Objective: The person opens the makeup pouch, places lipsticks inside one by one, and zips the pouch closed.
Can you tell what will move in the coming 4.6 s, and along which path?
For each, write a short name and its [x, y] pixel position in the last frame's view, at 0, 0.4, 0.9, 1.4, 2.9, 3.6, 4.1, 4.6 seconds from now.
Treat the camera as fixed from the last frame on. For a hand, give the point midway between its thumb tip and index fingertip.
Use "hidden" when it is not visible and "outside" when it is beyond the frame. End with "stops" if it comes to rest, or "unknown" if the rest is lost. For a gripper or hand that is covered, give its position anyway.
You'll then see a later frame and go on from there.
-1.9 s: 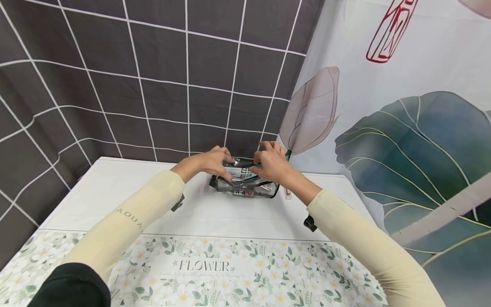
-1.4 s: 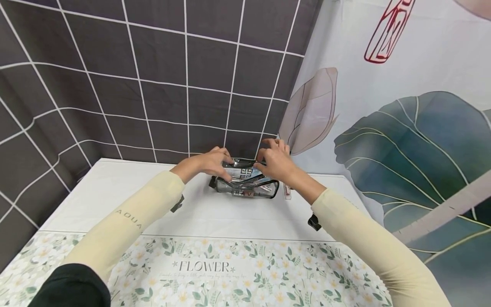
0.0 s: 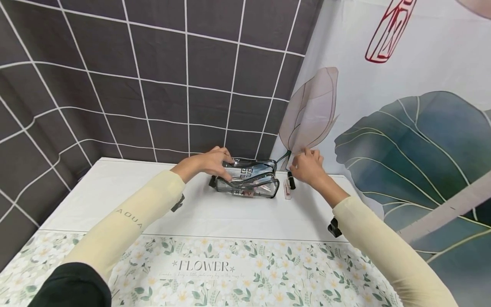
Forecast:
black lipstick: [292, 182] [291, 179] [293, 179] [296, 179] [295, 158] [275, 152] [263, 161] [246, 174]
right hand: [296, 166] [299, 183] [301, 185] [302, 186] [310, 167] [288, 158] [269, 161] [256, 170]

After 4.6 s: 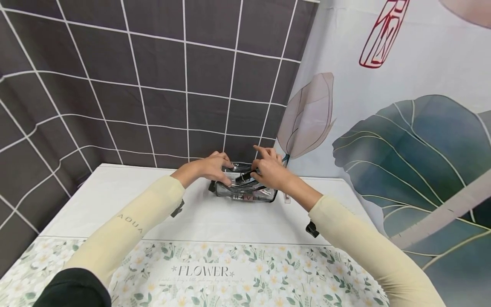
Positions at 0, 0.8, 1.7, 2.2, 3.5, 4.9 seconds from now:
pink and silver lipstick: [287, 196] [287, 196] [287, 196] [287, 196] [286, 189] [267, 158]
right hand: [255, 173] [264, 167] [287, 167] [292, 183] [292, 196] [275, 162]

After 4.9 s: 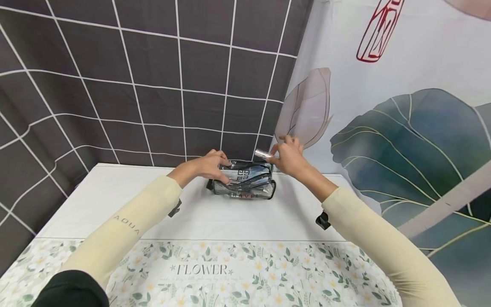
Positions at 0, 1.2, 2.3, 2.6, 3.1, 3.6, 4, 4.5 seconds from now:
left hand: [233, 174] [233, 173] [233, 173] [233, 173] [234, 173] [234, 173] [236, 171] [252, 175]
right hand: [272, 159] [267, 163] [278, 181] [278, 184] [279, 188] stops

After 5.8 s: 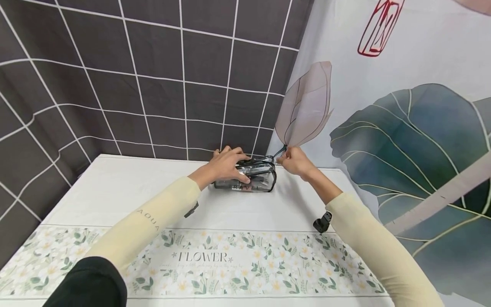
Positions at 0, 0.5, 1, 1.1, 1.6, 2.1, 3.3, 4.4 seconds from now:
left hand: [253, 171] [245, 168] [240, 167] [240, 167] [240, 168] [244, 162] [244, 163] [210, 174]
right hand: [286, 163] [275, 161] [268, 162] [265, 163] [249, 168] [261, 161] [260, 164] [261, 165]

